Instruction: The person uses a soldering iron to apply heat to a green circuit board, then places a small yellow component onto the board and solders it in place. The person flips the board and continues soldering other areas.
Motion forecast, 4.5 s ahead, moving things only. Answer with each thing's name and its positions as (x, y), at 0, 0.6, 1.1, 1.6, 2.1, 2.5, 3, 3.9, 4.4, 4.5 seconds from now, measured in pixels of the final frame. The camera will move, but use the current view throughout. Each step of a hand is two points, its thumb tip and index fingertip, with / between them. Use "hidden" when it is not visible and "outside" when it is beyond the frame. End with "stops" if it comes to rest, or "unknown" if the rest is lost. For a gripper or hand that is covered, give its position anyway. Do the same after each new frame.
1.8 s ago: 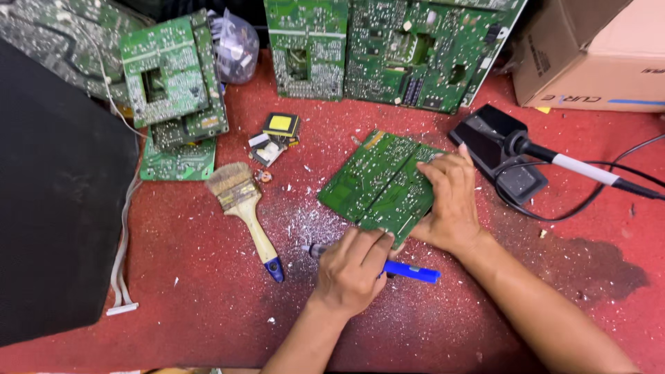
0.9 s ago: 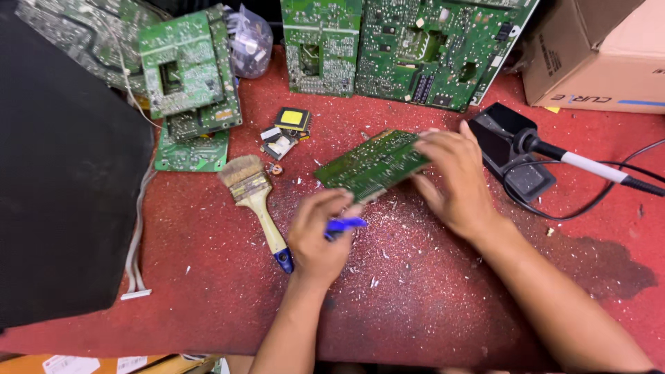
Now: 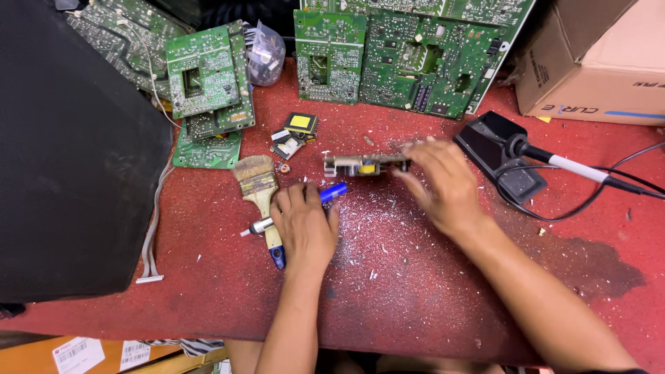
green circuit board with metal heatsink: (369, 164) (381, 190) (386, 188) (390, 188) (392, 188) (395, 187) (395, 192) (392, 190) (383, 160) (381, 162)
blue and silver desoldering pump: (294, 211) (310, 243) stops
white and black soldering iron: (556, 160) (556, 160) (556, 160) (582, 158) (559, 169) (505, 193) (499, 196) (540, 181) (546, 177) (546, 177)
left hand: (334, 209)/(313, 186) (390, 227)/(371, 213) (392, 235)/(375, 207) (398, 237)/(379, 212) (405, 238)/(384, 211) (410, 240)/(381, 208) (389, 240)/(379, 209) (376, 218)/(346, 184) (379, 166)/(295, 145) (379, 171)/(291, 151)
right hand: (395, 172)/(401, 153) (426, 234)/(438, 197) (554, 171)/(570, 170) (601, 152)/(588, 157) (562, 158)/(562, 166) (512, 182)/(494, 186) (502, 185)/(488, 188) (550, 174)/(535, 175) (562, 170)/(544, 171) (561, 171)/(544, 168)

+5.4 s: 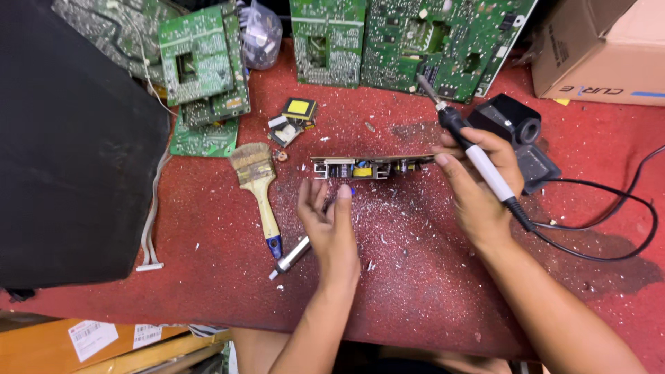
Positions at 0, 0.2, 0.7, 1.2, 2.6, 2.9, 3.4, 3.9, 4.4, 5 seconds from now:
green circuit board with metal heatsink: (376, 165) (375, 171) (374, 179) (376, 190) (379, 169) stops
white and black soldering iron: (472, 150) (473, 157) (472, 170) (472, 193) (506, 185) (494, 190) (493, 190) (488, 190) stops
left hand: (348, 186)/(305, 185) (352, 191)/(351, 189) (361, 197)/(352, 200) (362, 214)/(353, 206) (367, 208)/(373, 192) (375, 204)/(377, 185) (371, 208)/(373, 184) stops
right hand: (441, 157)/(467, 130) (441, 165)/(468, 138) (440, 181)/(468, 153) (439, 212)/(466, 179) (512, 177)/(484, 173) (498, 179)/(475, 178) (497, 179)/(474, 179) (492, 179)/(469, 179) (491, 179)/(468, 178) (483, 186)/(466, 186)

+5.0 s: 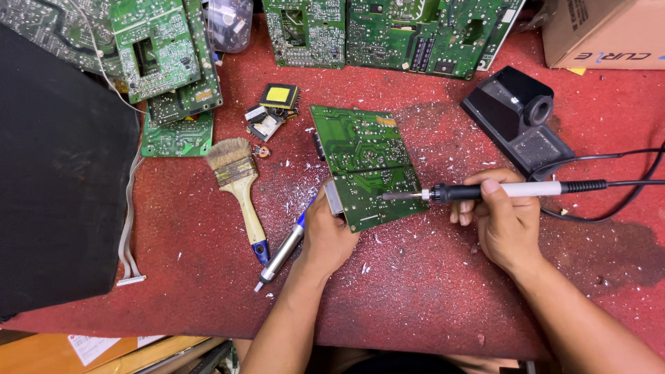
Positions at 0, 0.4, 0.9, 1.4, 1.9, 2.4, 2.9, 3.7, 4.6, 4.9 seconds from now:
white and black soldering iron: (489, 190) (490, 194) (493, 196) (493, 201) (492, 209) (487, 230) (495, 223) (475, 259) (472, 265) (480, 252)
left hand: (362, 210)/(360, 183) (361, 211)/(358, 183) (361, 213)/(355, 188) (363, 212)/(357, 191) (360, 216)/(357, 193) (360, 216)/(355, 192) (363, 217)/(356, 192) (361, 216)/(356, 192) (366, 214)/(358, 202) (365, 216)/(358, 204)
right hand: (484, 181)/(466, 180) (481, 186)/(464, 184) (481, 190)/(467, 187) (477, 197)/(462, 193) (476, 203)/(462, 199) (475, 224)/(461, 216) (486, 218)/(469, 213) (456, 256)/(447, 242) (453, 259)/(450, 245) (464, 251)/(456, 236)

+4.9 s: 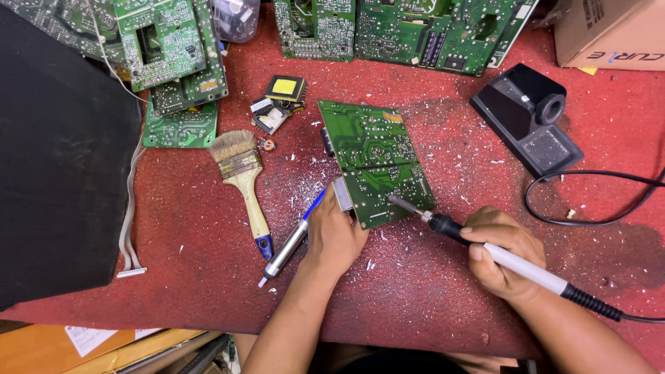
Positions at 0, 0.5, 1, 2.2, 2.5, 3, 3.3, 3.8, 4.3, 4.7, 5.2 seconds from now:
white and black soldering iron: (492, 250) (490, 252) (504, 207) (506, 216) (507, 219) (508, 217) (505, 209) (505, 200) (503, 200) (504, 210) (494, 243)
right hand: (474, 249)/(467, 233) (471, 250)/(465, 236) (498, 199)/(483, 195) (497, 209)/(481, 204) (494, 214)/(478, 207) (497, 211)/(479, 205) (497, 202)/(479, 198) (502, 189)/(484, 192) (500, 189)/(480, 189) (491, 205)/(481, 196) (477, 241)/(470, 222)

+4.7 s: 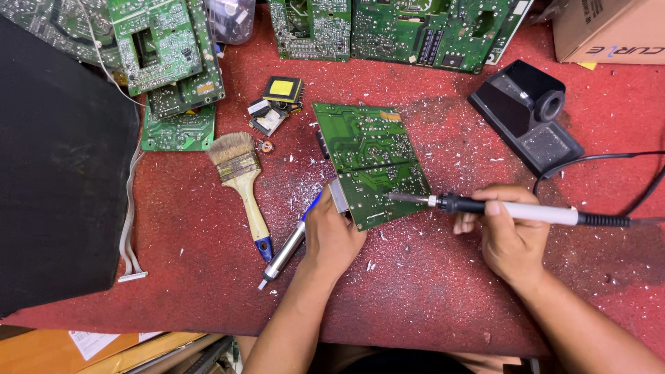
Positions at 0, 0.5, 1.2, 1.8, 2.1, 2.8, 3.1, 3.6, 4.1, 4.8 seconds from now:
green circuit board with metal heatsink: (372, 164) (372, 166) (372, 166) (372, 166) (371, 165) (375, 171) (333, 163) (332, 165) (355, 179) (362, 173)
white and black soldering iron: (503, 209) (493, 243) (492, 231) (495, 197) (497, 197) (466, 181) (379, 144) (379, 142) (433, 191) (504, 201)
left hand: (368, 210)/(364, 200) (370, 211)/(366, 199) (368, 207)/(364, 195) (364, 208)/(364, 198) (365, 207)/(364, 196) (396, 189)/(381, 193) (341, 168)/(344, 177) (341, 171)/(343, 174) (363, 204)/(354, 200) (363, 209)/(356, 192)
right hand: (489, 205)/(479, 196) (476, 241)/(468, 222) (473, 229)/(462, 217) (486, 195)/(468, 184) (493, 205)/(479, 175) (426, 185)/(434, 163) (349, 151)/(348, 126) (347, 152)/(345, 125) (412, 197)/(401, 170) (487, 190)/(480, 185)

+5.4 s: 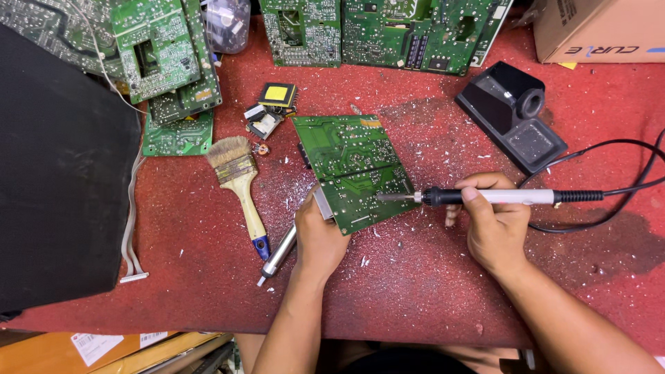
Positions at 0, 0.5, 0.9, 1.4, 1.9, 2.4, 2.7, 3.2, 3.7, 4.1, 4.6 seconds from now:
white and black soldering iron: (483, 196) (483, 196) (485, 200) (482, 214) (482, 222) (481, 226) (487, 212) (484, 183) (483, 185) (484, 195) (482, 197)
right hand: (468, 187)/(464, 184) (463, 188)/(458, 185) (467, 192)/(454, 184) (457, 211)/(447, 201) (452, 218)/(445, 209) (452, 222)/(445, 212) (459, 208)/(455, 195) (470, 172)/(454, 175) (468, 175)/(452, 176) (463, 184)/(452, 184) (457, 190)/(448, 191)

